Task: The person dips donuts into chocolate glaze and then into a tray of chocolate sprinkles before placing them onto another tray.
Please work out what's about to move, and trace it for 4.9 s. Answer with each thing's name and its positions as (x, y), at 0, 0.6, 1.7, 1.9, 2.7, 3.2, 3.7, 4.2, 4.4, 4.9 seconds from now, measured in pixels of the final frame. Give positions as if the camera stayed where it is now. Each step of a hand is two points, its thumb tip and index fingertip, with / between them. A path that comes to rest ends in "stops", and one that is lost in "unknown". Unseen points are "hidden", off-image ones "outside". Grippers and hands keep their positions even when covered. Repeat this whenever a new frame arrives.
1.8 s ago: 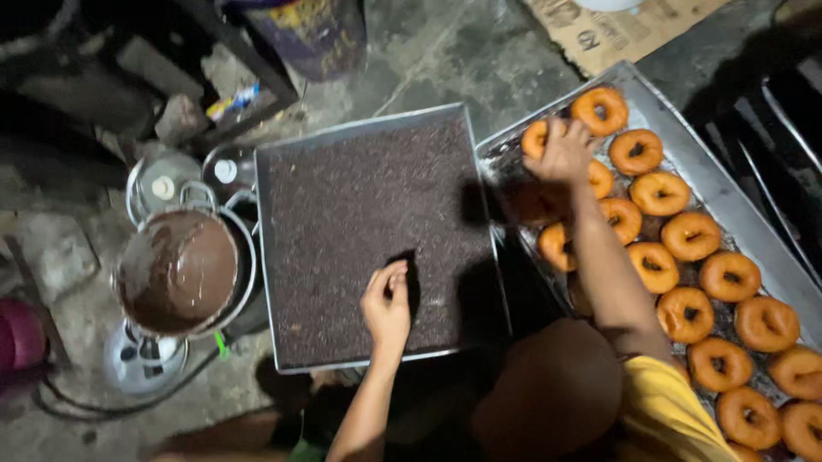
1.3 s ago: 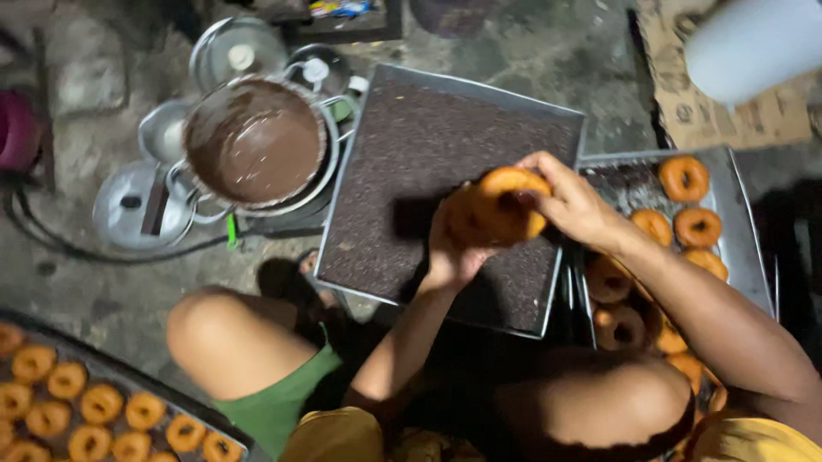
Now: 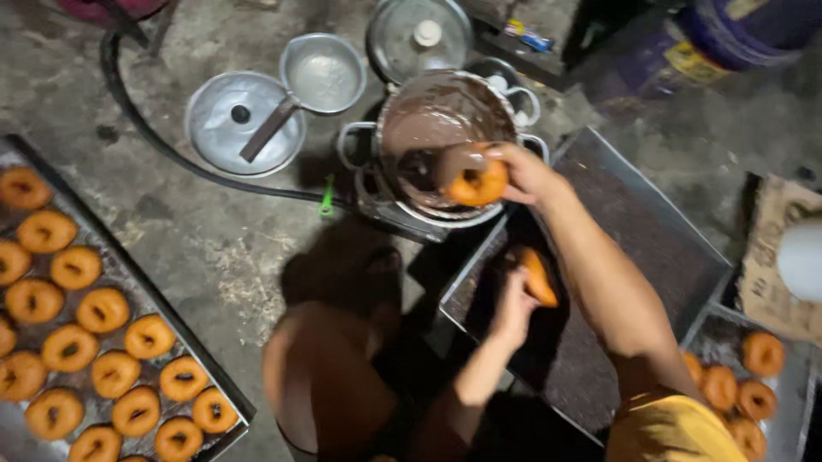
ring donut: (538, 277) (570, 265) (598, 245) (676, 288) (742, 330) stops
ring donut: (474, 177) (666, 297) (800, 349) (739, 344) (718, 324) stops
ring donut: (763, 353) (763, 353) (763, 353) (763, 353) (773, 346) (697, 284) (426, 145) (431, 170) (519, 170) (639, 235)
ring donut: (690, 370) (690, 370) (690, 370) (690, 370) (715, 367) (648, 284) (560, 273) (541, 248) (533, 238) (591, 247)
left hand: (519, 270)/(526, 260) (580, 276)/(575, 241) (590, 263)/(594, 253) (667, 287)/(671, 277) (731, 385)/(737, 380) (640, 247)/(672, 251) (548, 242)/(574, 236) (544, 242)/(561, 236) (505, 228)/(524, 221) (585, 231)/(597, 213)
right hand: (485, 152)/(461, 158) (608, 274)/(620, 249) (764, 333)/(755, 328) (728, 347)/(723, 339) (780, 355)/(795, 370) (679, 315)/(716, 274) (443, 167)/(424, 133) (435, 150)/(427, 157) (540, 159)/(512, 149) (625, 262)/(642, 241)

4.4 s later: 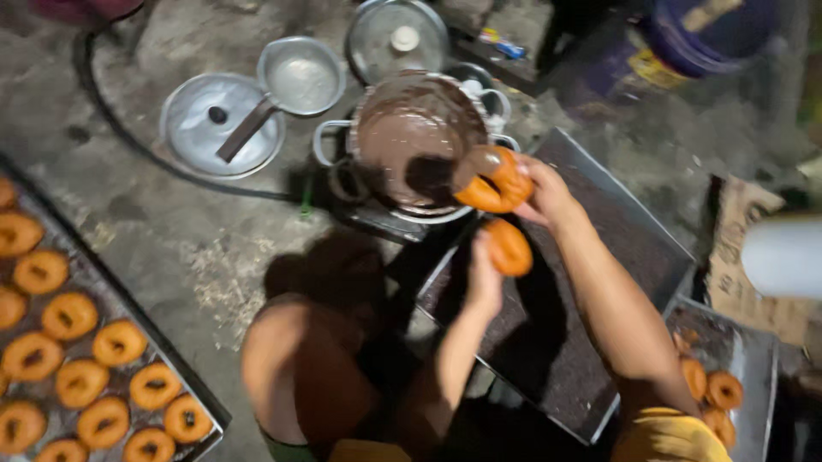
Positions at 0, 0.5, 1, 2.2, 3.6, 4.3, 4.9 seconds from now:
ring donut: (493, 180) (603, 240) (592, 248) (741, 360) hidden (730, 333) (730, 333)
ring donut: (507, 246) (566, 255) (562, 244) (547, 247) hidden hidden hidden
ring donut: (691, 379) (691, 379) (691, 379) (691, 379) (700, 327) (526, 271) (535, 258)
ring donut: (723, 390) (723, 390) (723, 390) (723, 390) (783, 338) (429, 149) (379, 138)
left hand: (480, 237)/(498, 230) (557, 238)/(568, 221) (567, 255)/(566, 233) (535, 260)/(536, 247) (692, 288)/(729, 311) (500, 244)/(531, 245) (507, 246)/(529, 249)
right hand: (514, 169)/(487, 159) (596, 268)/(611, 247) (608, 259)/(604, 250) (773, 362)/(768, 359) (760, 339)/(771, 328) (436, 169)/(423, 128) (388, 120)/(375, 130)

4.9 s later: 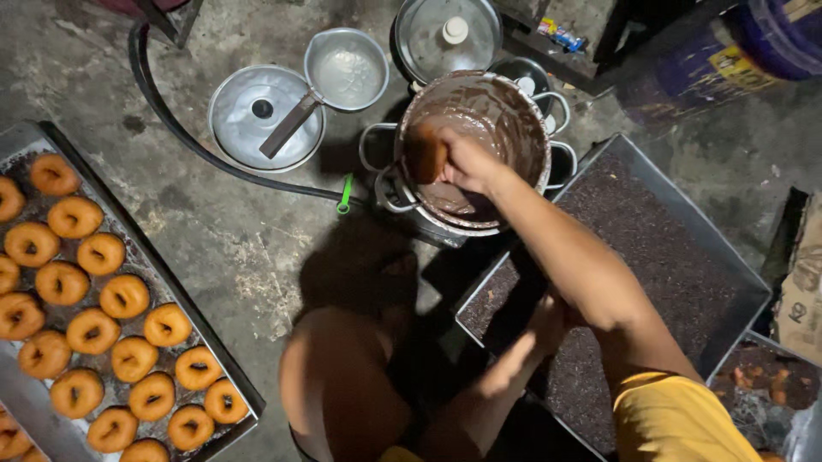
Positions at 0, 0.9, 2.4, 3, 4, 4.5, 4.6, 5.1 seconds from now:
ring donut: (577, 287) (592, 266) (645, 231) (762, 363) hidden hidden hidden (769, 411)
ring donut: (425, 153) (638, 300) (737, 419) (747, 404) stops
ring donut: outside outside outside outside (806, 395) (622, 312) (610, 319) (581, 279)
ring donut: outside outside outside outside outside (647, 232) (546, 193) (417, 132)
left hand: (552, 269)/(576, 272) (586, 258)/(603, 247) (631, 244)/(633, 225) (765, 365)/(777, 364) (770, 366)/(787, 361) (594, 285)/(620, 284) (588, 286)/(612, 284) (572, 282)/(592, 276)
right hand: (436, 135)/(421, 144) (630, 305)/(648, 279) (764, 429)/(753, 426) (813, 415)/(805, 401) outside (619, 261)/(635, 212) (548, 195)/(552, 161) (431, 113)/(413, 119)

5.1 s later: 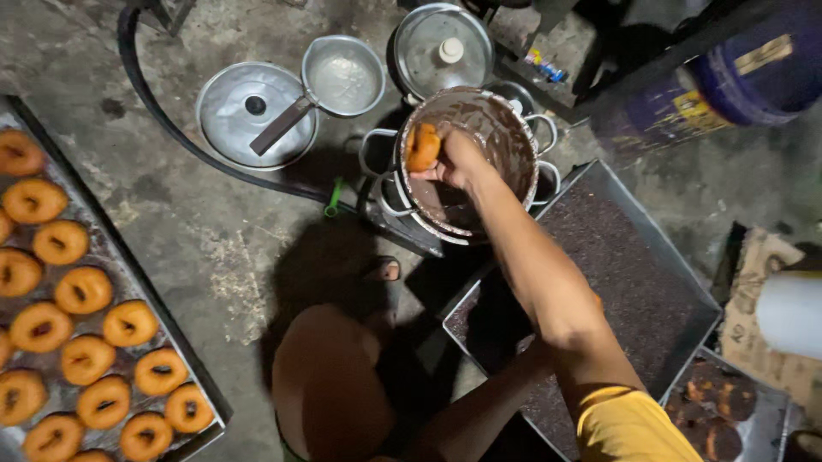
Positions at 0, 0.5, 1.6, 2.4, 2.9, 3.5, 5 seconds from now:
ring donut: (575, 301) (547, 252) (613, 317) (615, 267) outside outside outside
ring donut: outside outside outside outside outside (710, 419) hidden
ring donut: (423, 146) (614, 272) (639, 245) outside outside outside outside
ring donut: outside outside outside outside outside outside (429, 165)
left hand: (560, 305)/(578, 300) (513, 240)/(541, 230) (603, 324)/(616, 302) (593, 271)/(592, 260) (699, 450)/(711, 437) (711, 445)/(715, 439) (569, 323)/(583, 311)
right hand: (437, 130)/(417, 134) (617, 287)/(617, 240) (635, 255)/(643, 248) outside outside outside (440, 140)/(421, 149)

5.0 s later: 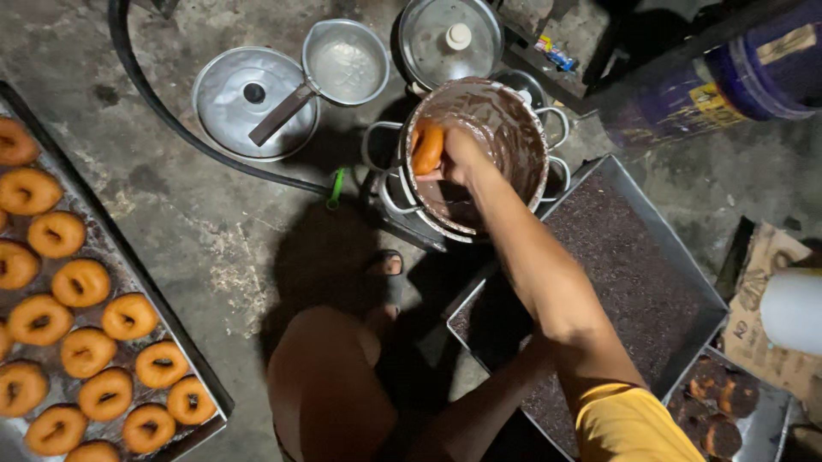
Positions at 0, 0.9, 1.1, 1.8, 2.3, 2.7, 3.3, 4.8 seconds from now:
ring donut: hidden (624, 303) (614, 295) (557, 283) (522, 275) (609, 323) (625, 354) (719, 441)
ring donut: (428, 148) (661, 347) (680, 351) (443, 192) (578, 246) (663, 307) (689, 317) outside
left hand: (565, 315)/(578, 302) (603, 286)/(630, 293) (589, 267)/(614, 273) (550, 289)/(558, 279) (496, 260)/(515, 251) (587, 277)/(605, 273) (610, 362)/(627, 358) (692, 409)/(692, 394)
right hand: (440, 121)/(419, 130) (651, 355)/(674, 335) (649, 363)/(675, 345) (435, 178)/(434, 179) (595, 219)/(571, 216) (628, 322)/(657, 300) (686, 313)/(683, 304) outside

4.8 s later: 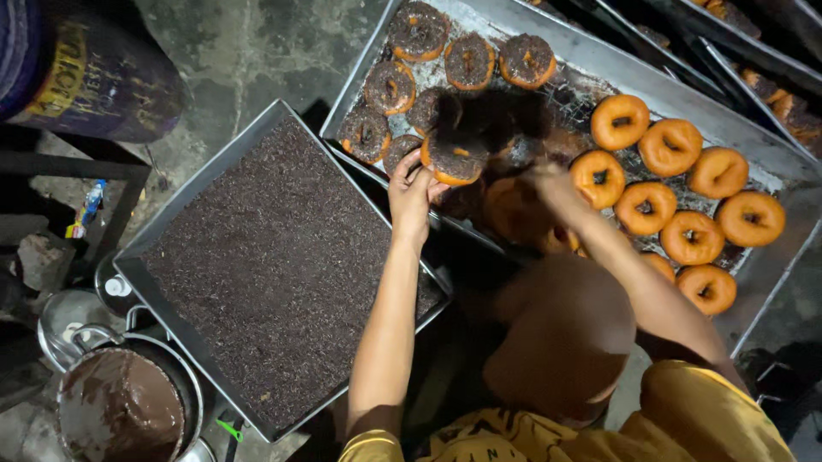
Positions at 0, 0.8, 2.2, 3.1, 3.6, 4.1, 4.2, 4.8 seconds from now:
ring donut: (453, 157) (525, 192) stops
ring donut: (511, 205) (449, 183) hidden (246, 311) (256, 304) (267, 301) (255, 298) (284, 262)
ring donut: hidden (520, 102) (190, 369) (268, 321) (286, 301) (264, 227) (261, 224) (580, 111)
left hand: (428, 166)/(423, 149) (401, 170)/(446, 145) (313, 267)/(327, 235) (251, 313)/(262, 277) (257, 305)/(264, 279) (263, 291)/(266, 284) (272, 284)/(270, 286) (295, 269)/(284, 267)
right hand: (533, 198)/(529, 187) (507, 124)/(519, 110) (161, 365)/(179, 365) (297, 326)/(261, 318) (306, 310)/(283, 303) (276, 227)/(267, 219) (274, 214)/(267, 207) (605, 90)/(596, 92)

